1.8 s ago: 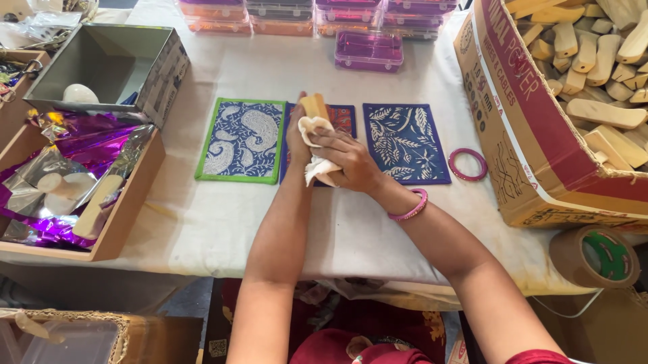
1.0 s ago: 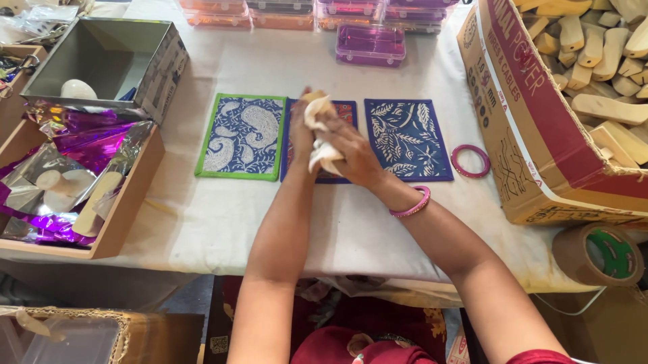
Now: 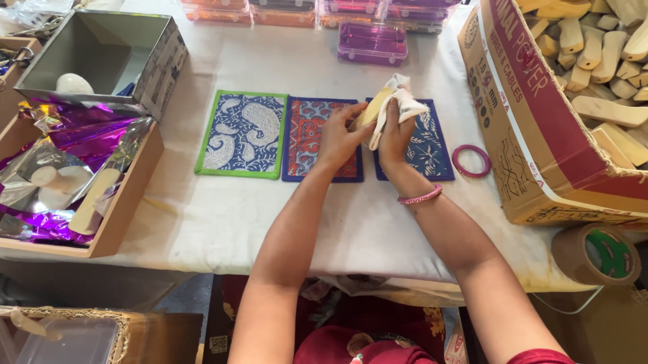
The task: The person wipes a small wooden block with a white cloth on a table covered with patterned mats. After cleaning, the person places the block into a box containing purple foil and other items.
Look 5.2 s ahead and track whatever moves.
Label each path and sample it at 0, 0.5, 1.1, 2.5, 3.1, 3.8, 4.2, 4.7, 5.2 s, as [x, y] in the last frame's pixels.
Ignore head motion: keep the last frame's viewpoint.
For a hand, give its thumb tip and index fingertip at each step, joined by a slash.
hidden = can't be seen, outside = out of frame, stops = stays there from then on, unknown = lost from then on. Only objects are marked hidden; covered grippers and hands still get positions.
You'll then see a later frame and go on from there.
small wooden blocks: [373, 108] [358, 130] [355, 116] [342, 89] [339, 90] [353, 107] [355, 86] [340, 83] [344, 124]
white cloth: [396, 106] [372, 107] [368, 110] [340, 123] [328, 129] [366, 108] [342, 115] [333, 121] [352, 126]
left hand: [373, 125]/[364, 104] [352, 113]/[364, 102] [351, 109]/[359, 100] [323, 100]/[338, 94] [319, 98]/[334, 97] [344, 101]/[357, 97] [333, 101]/[346, 97] [318, 99]/[336, 94] [349, 136]/[334, 85]
right hand: [395, 100]/[399, 88] [360, 115]/[365, 91] [361, 111]/[363, 86] [346, 131]/[339, 108] [329, 147]/[318, 123] [360, 110]/[377, 77] [333, 140]/[327, 108] [325, 144]/[318, 113] [356, 124]/[354, 101]

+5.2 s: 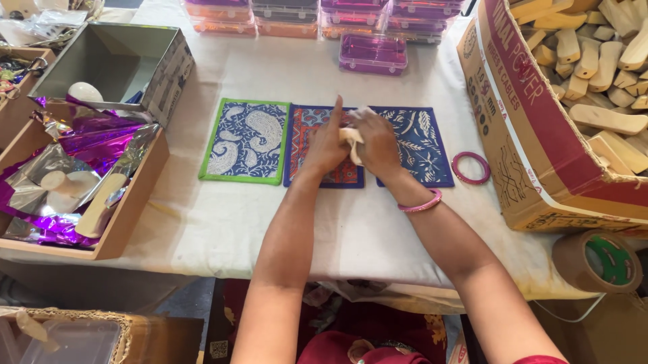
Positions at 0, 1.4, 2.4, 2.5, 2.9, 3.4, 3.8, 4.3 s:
small wooden blocks: [346, 133] [331, 109] [342, 113] [344, 111] [334, 106] [345, 139] stops
white cloth: [354, 135] [345, 142] [335, 148] [337, 143] [333, 146] [363, 132] [364, 131] [358, 133]
left hand: [351, 145]/[337, 96] [335, 109]/[332, 100] [326, 106]/[346, 111] [327, 112]/[343, 112] [318, 106]/[333, 103] [353, 120]/[354, 110] [356, 123]/[362, 118] [353, 155]/[341, 97]
right hand: [358, 133]/[356, 111] [344, 138]/[348, 115] [333, 153]/[329, 130] [335, 154]/[329, 134] [335, 158]/[331, 128] [362, 121]/[363, 106] [361, 120]/[361, 108] [358, 135]/[356, 115]

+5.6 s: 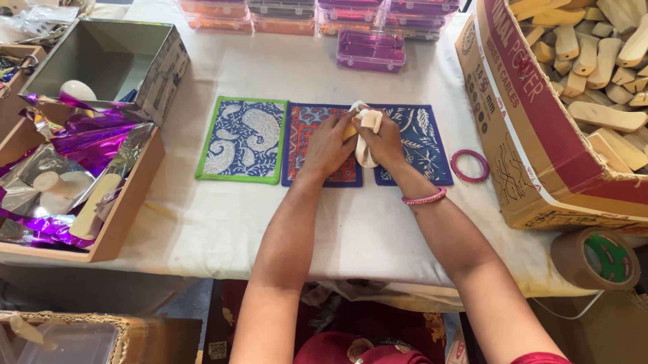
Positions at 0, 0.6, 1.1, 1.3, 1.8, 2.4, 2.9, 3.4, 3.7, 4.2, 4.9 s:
small wooden blocks: [350, 129] [353, 128] [356, 120] [348, 112] [336, 109] [331, 102] [328, 96] [363, 121] [317, 107] [334, 114] [359, 125]
white cloth: [367, 129] [367, 130] [369, 128] [360, 120] [368, 126] [349, 125] [336, 131] [378, 129] [337, 144] [358, 135] [367, 143]
left hand: [356, 138]/[352, 109] [357, 138]/[357, 108] [363, 131]/[357, 98] [351, 118]/[340, 88] [338, 112]/[316, 92] [356, 141]/[354, 117] [312, 106]/[328, 100] [361, 119]/[353, 95] [308, 104]/[308, 89] [346, 114]/[356, 104] [353, 121]/[355, 100]
right hand: [355, 122]/[360, 109] [357, 122]/[364, 108] [364, 114]/[364, 104] [350, 122]/[354, 99] [359, 116]/[364, 106] [341, 138]/[343, 112] [329, 152]/[330, 115] [379, 115]/[368, 112] [333, 152]/[332, 121] [357, 126]/[368, 93] [371, 115]/[379, 96]

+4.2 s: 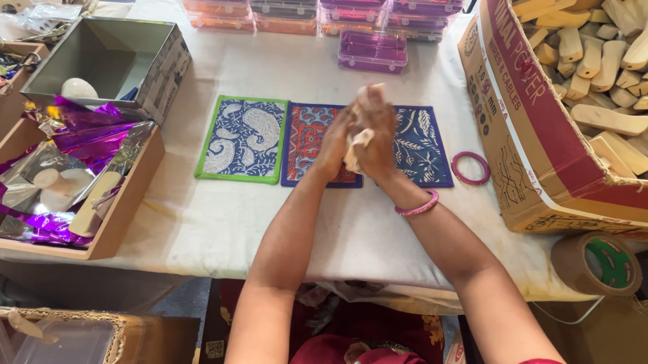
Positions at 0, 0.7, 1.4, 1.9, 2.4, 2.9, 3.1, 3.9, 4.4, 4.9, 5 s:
small wooden blocks: [337, 111] [362, 122] [334, 102] [337, 111] [340, 122] [337, 106] [348, 152] [321, 149] [301, 146] stops
white cloth: [360, 131] [369, 139] [323, 132] [349, 123] [356, 127] [325, 133] [366, 127] [376, 117] [384, 132] [370, 127] [370, 127]
crumpled purple foil sheet: [95, 133] [95, 133] [95, 133] [95, 133] [95, 133] [95, 133] [95, 133] [95, 133] [95, 133] [4, 153] [7, 146]
left hand: [349, 111]/[359, 100] [356, 117]/[358, 97] [323, 112]/[338, 110] [334, 101]/[351, 95] [348, 133]/[331, 92] [322, 103]/[331, 85] [353, 114]/[366, 108] [351, 134]/[346, 110] [138, 91]/[127, 72] [48, 162]/[38, 151] [54, 159]/[34, 150]
right hand: [360, 122]/[371, 90] [373, 111]/[382, 93] [321, 144]/[321, 118] [346, 120]/[356, 94] [355, 128]/[353, 116] [320, 149]/[316, 120] [363, 112]/[366, 88] [371, 105]/[401, 80] [334, 140]/[339, 123] [178, 183]/[167, 180] [141, 175]/[126, 170]

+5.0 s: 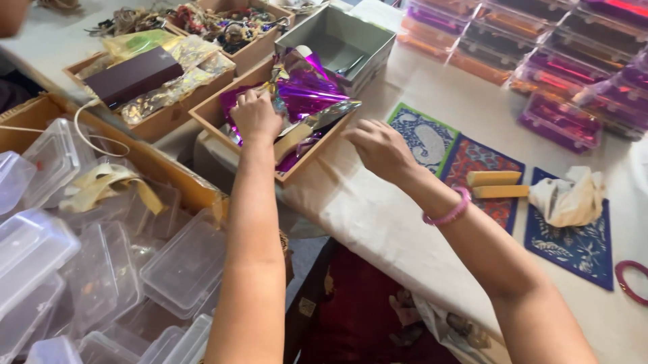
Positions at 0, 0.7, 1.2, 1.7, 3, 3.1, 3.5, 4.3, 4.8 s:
crumpled purple foil sheet: [307, 89] [302, 86] [309, 77] [316, 90] [314, 84] [315, 88] [313, 92] [315, 110] [317, 115]
left hand: [277, 107]/[269, 96] [319, 129]/[292, 103] [329, 130]/[306, 118] [320, 122]/[296, 87] [318, 111]/[327, 84] [318, 119]/[323, 96] [313, 124]/[326, 88] [325, 127]/[322, 106] [332, 130]/[323, 103]
right hand: [352, 146]/[346, 138] [331, 98]/[328, 95] [336, 97]/[331, 89] [343, 92]/[342, 78] [338, 89]/[340, 87] [338, 91]/[341, 88] [334, 95]/[339, 91] [333, 101]/[341, 97] [334, 102]/[340, 98]

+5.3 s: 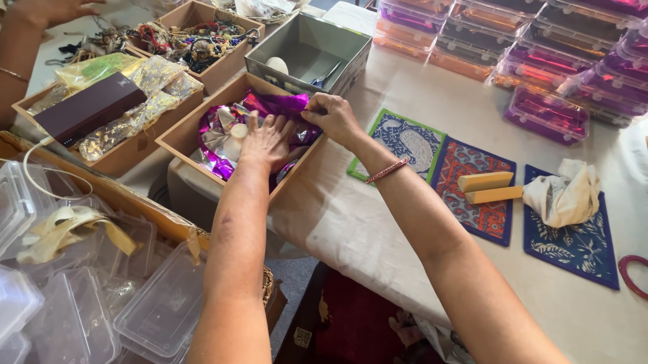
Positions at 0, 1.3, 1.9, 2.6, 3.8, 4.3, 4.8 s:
small purple foil piece: [280, 106] [443, 132] [420, 160] [336, 216] hidden hidden [181, 346]
crumpled purple foil sheet: [290, 131] [286, 109] [291, 120] [291, 120] [291, 120] [289, 110] [285, 97]
left hand: [306, 149]/[290, 122] [282, 127]/[273, 108] [370, 136]/[370, 124] [334, 209]/[331, 210] [190, 302]/[189, 297] [294, 128]/[274, 104] [315, 75]/[307, 74]
right hand: [303, 115]/[309, 111] [484, 138]/[486, 141] [447, 186]/[452, 182] [445, 185]/[446, 175] [436, 193]/[436, 181] [438, 195]/[437, 183] [442, 191]/[442, 181]

